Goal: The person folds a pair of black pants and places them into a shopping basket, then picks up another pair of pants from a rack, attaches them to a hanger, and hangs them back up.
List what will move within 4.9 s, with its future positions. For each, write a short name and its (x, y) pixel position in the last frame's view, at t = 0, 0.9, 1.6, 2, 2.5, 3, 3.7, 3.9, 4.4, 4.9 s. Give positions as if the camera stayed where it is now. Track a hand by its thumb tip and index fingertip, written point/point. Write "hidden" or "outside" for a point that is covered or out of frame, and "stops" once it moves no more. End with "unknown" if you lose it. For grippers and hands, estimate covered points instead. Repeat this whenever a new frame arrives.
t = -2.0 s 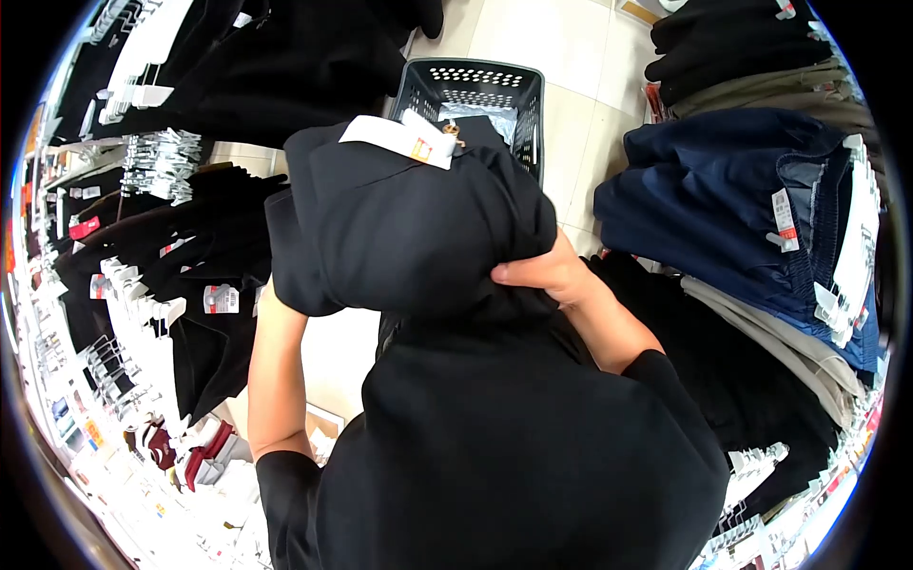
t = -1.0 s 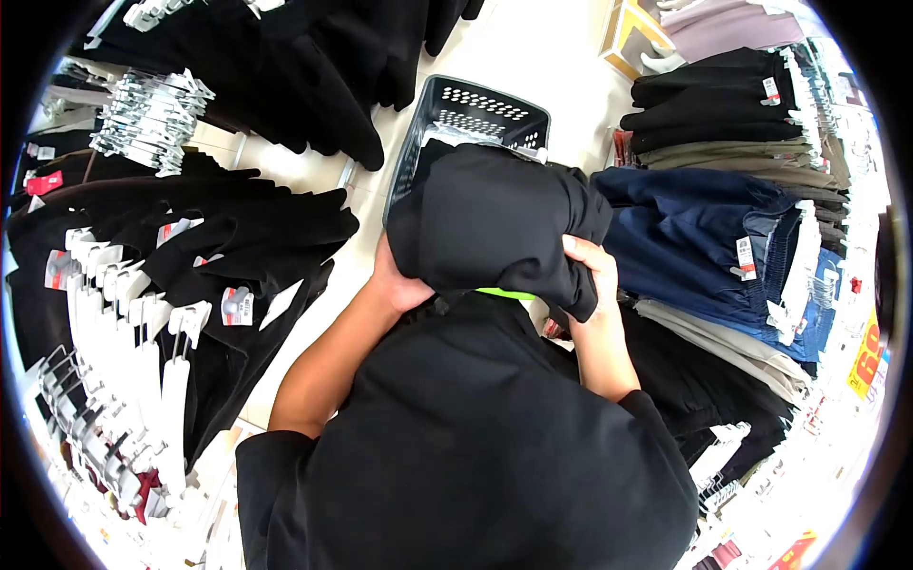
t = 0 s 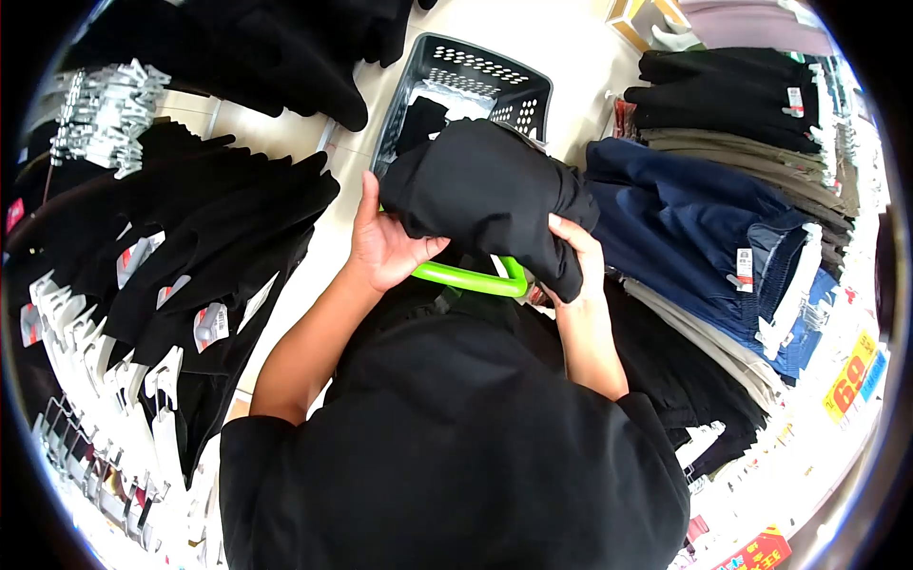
folded black pants: (488, 199) (527, 228) (501, 177) (476, 139) (451, 143) (450, 117) stops
gray shopping basket with green handle: (464, 107) (464, 107) (464, 107) (464, 107) (464, 107) (464, 107) (464, 107) (464, 107) (464, 141) (494, 104)
left hand: (366, 172)/(432, 175) (444, 212)/(458, 204) (466, 171)/(456, 154) (455, 127)/(442, 122) (435, 134)/(426, 127) (437, 114)/(426, 104) (425, 154)/(424, 146) (427, 148)/(426, 135) (447, 231)/(443, 214) (441, 138)/(440, 127)
right hand: (555, 220)/(537, 197) (568, 274)/(560, 209) (548, 204)/(537, 179) (508, 149)/(503, 144) (475, 152)/(478, 150) (470, 134)/(475, 129) (466, 184)/(469, 178) (475, 176)/(473, 170) (500, 245)/(486, 238) (490, 203)/(482, 181)

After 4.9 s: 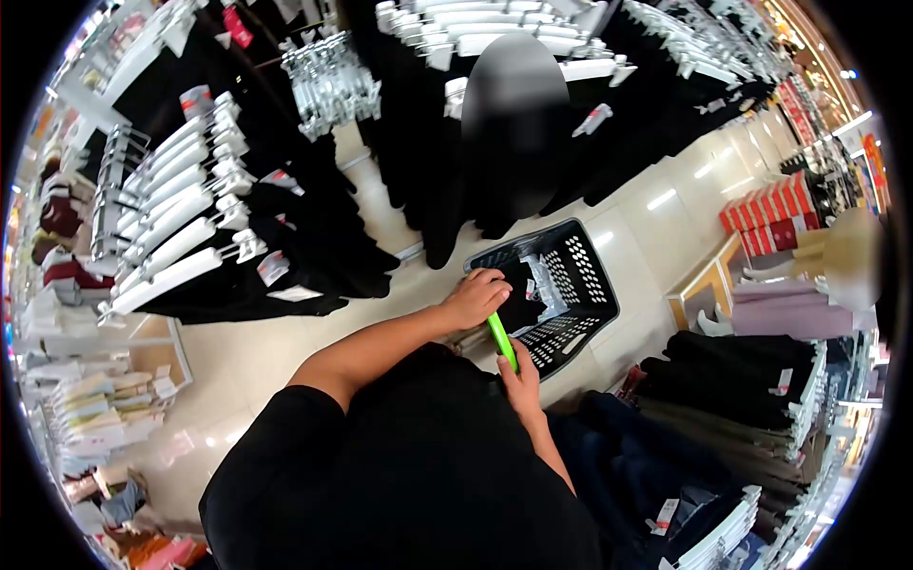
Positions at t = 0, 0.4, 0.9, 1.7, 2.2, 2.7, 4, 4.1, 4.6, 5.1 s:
gray shopping basket with green handle: (549, 296) (586, 288) (611, 261) (632, 256) (650, 253) (640, 246) stops
black pants on white clip hanger: (573, 103) (573, 103) (573, 103) (573, 103) (573, 103) (573, 103) (573, 103) (573, 103) (556, 105) (585, 140)
left hand: (504, 296)/(508, 289) (559, 263)/(556, 262) (605, 249)/(603, 245) (491, 234)/(485, 225) (450, 281)/(452, 291) (460, 273)/(463, 282) (430, 339)/(441, 340) (416, 278)/(426, 275) (442, 116)/(420, 108) (470, 139)/(441, 132)
right hand: (504, 357)/(509, 341) (549, 329)/(560, 315) (596, 306)/(598, 300) (614, 251)/(631, 232) (642, 247)/(652, 225) (659, 179)/(664, 150) (629, 75)/(628, 46) (634, 76)/(636, 48) (641, 95)/(630, 76) (673, 127)/(648, 106)

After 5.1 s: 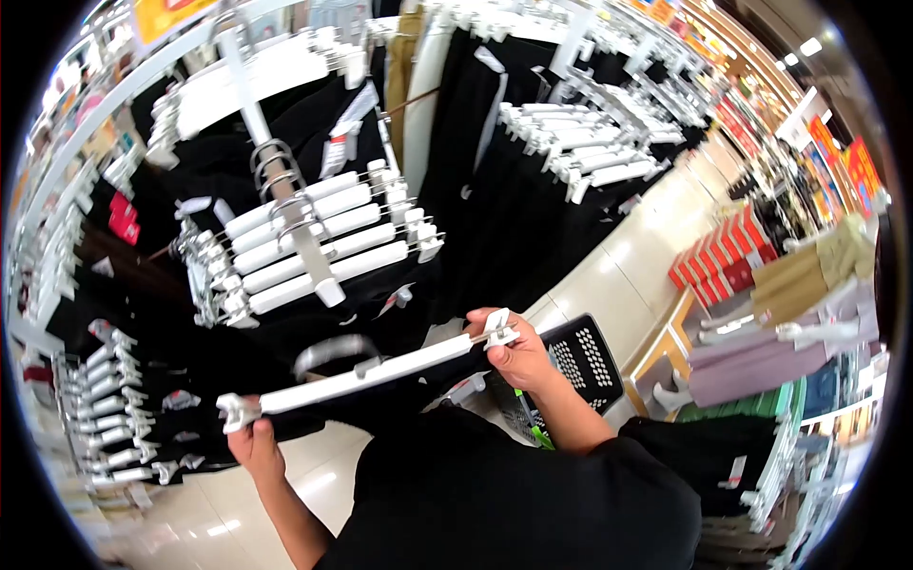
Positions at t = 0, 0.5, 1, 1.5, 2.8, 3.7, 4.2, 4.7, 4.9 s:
black pants on white clip hanger: (379, 393) (424, 470) (432, 496) (413, 452) (396, 412) (397, 415) (394, 415) (395, 421) (397, 427)
left hand: (261, 425)/(254, 400) (312, 503)/(306, 489) (333, 512)/(331, 503) (325, 472)/(310, 458) (310, 432)/(305, 431) (311, 441)/(304, 430) (303, 438)/(297, 423) stops
right hand: (491, 355)/(471, 318) (555, 470)/(500, 468) (539, 471)/(516, 481) (524, 435)/(469, 423) (477, 366)/(447, 361) (481, 366)/(455, 366) (481, 369)/(452, 367) (480, 392)/(452, 379) (487, 407)/(447, 397)

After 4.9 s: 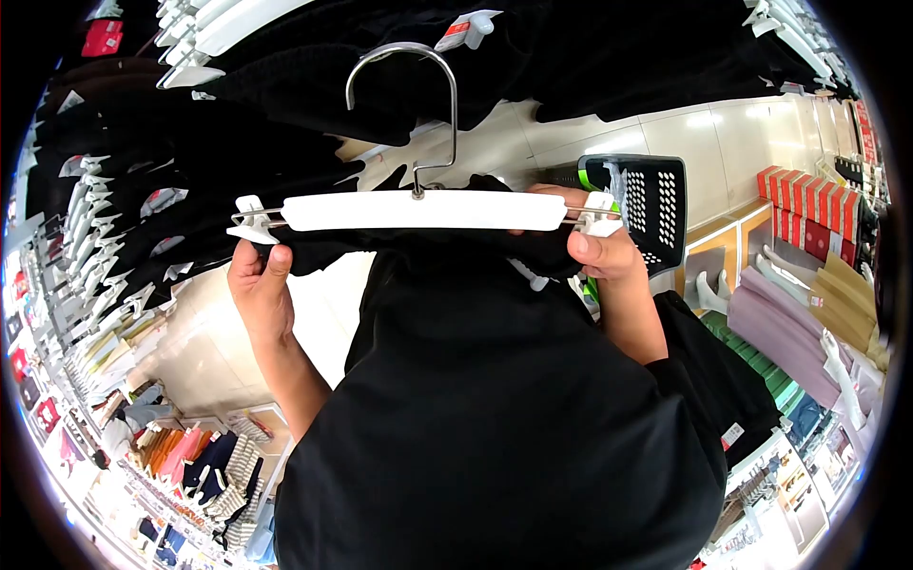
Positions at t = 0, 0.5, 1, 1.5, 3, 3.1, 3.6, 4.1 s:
black pants on white clip hanger: (425, 232) (428, 259) (426, 259) (428, 247) (311, 266) (267, 283) (215, 310) (216, 284)
left hand: (282, 248)/(273, 217) (279, 262)/(273, 229) (277, 258)/(268, 224) (277, 247)/(267, 219) (131, 223)/(150, 179) (131, 216)/(149, 178) (141, 203)/(141, 188) (146, 170)/(148, 160)
right hand: (582, 253)/(516, 207) (584, 326)/(509, 255) (584, 342)/(501, 257) (578, 316)/(504, 240) (526, 443)/(411, 253) (387, 488)/(288, 335) (297, 478)/(196, 413) (304, 463)/(223, 412)

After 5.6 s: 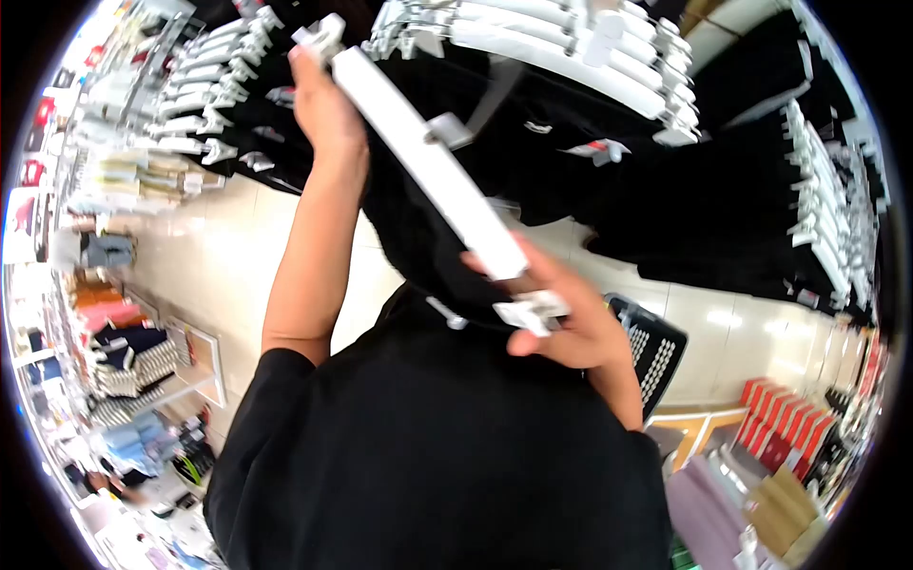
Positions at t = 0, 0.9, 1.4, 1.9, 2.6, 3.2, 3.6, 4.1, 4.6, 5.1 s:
black pants on white clip hanger: (421, 192) (544, 154) (566, 165) (558, 201) (525, 269) (547, 276) (533, 243) (519, 178) (531, 130) (538, 110)
left hand: (295, 53)/(339, 47) (273, 30)/(327, 6) (304, 29)/(355, 12) (331, 118)/(365, 86) (387, 218)/(399, 186) (450, 198)/(457, 161) (411, 179)/(426, 133) (361, 134)/(375, 93) (402, 87)/(404, 64) (424, 63)/(425, 44)
right hand: (515, 349)/(520, 223) (791, 317)/(749, 187) (797, 298)/(757, 190) (739, 305)/(703, 220) (666, 316)/(635, 280) (665, 354)/(639, 316) (677, 332)/(650, 288) (706, 244)/(664, 203) (693, 159)/(656, 141) (690, 125)/(659, 109)

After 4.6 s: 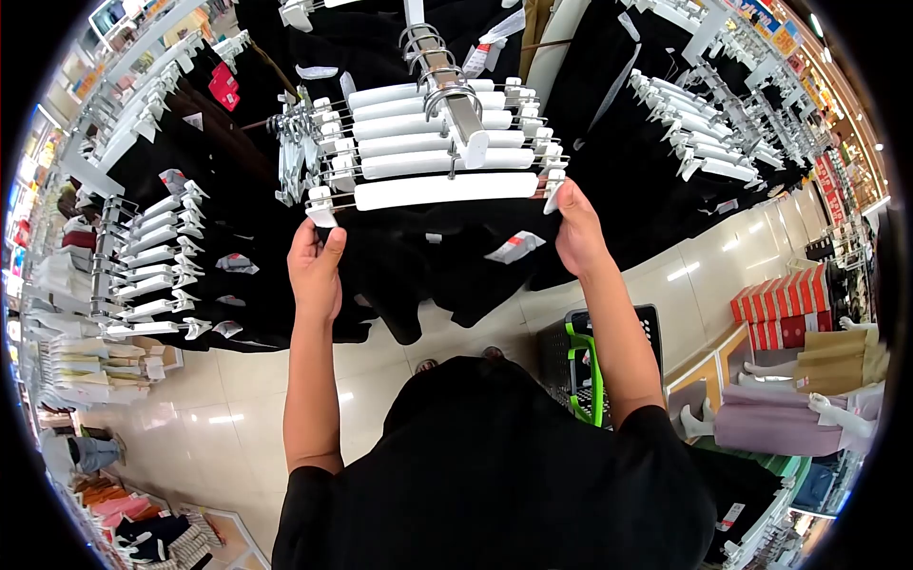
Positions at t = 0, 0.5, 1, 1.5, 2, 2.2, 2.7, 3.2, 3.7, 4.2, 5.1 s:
gray shopping basket with green handle: (605, 363) (605, 363) (605, 363) (605, 363) (609, 359) (613, 358) (608, 359) (624, 353) (657, 343) (671, 333) (687, 325)
black pants on white clip hanger: (445, 221) (443, 203) (444, 213) (446, 210) (444, 213) (444, 213) (444, 213) (444, 213) (444, 213) hidden hidden
left hand: (340, 228)/(332, 208) (347, 202)/(341, 185) (345, 216)/(337, 195) (340, 232)/(324, 212) (376, 382)/(376, 376) (408, 363)/(409, 357) (509, 322)/(510, 319) (561, 308)/(561, 306) (598, 255)/(598, 256) (604, 228)/(603, 229) (637, 256)/(623, 242)
right hand: (568, 181)/(538, 182) (556, 156)/(530, 155) (564, 173)/(534, 163) (566, 192)/(547, 189) (587, 392)/(604, 377) (591, 386)/(599, 385) (599, 405)/(604, 402) (629, 395)/(631, 396) (672, 378)/(673, 378) (695, 365)/(697, 367) (715, 351)/(716, 350)

